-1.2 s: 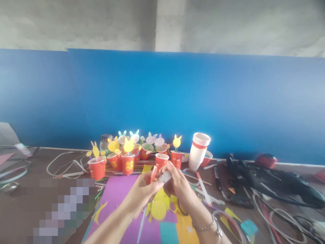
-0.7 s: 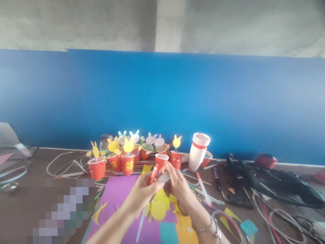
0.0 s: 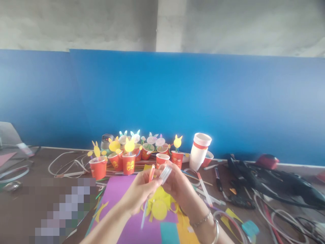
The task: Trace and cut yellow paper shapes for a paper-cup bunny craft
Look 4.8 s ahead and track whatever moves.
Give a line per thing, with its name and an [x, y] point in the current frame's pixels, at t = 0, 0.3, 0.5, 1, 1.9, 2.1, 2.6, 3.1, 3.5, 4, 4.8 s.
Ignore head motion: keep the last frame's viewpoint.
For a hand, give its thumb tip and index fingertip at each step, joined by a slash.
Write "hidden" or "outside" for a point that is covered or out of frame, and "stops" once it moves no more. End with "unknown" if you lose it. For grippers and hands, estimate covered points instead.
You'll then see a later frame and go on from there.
pale blue straw with orange tip: [147, 197] [146, 196] [145, 198] [148, 196] [142, 202] [144, 199] [141, 199] [143, 198] [142, 197] [145, 198] [147, 198]
left hand: [162, 179]/[165, 180] [163, 178]/[167, 181] [162, 178]/[163, 185] [163, 177]/[163, 181] [163, 177]/[162, 181] [161, 177]/[160, 180] [162, 179]/[159, 185] [160, 178]/[160, 183] [161, 180]/[157, 186] [160, 180]/[161, 182] [161, 180]/[166, 181]

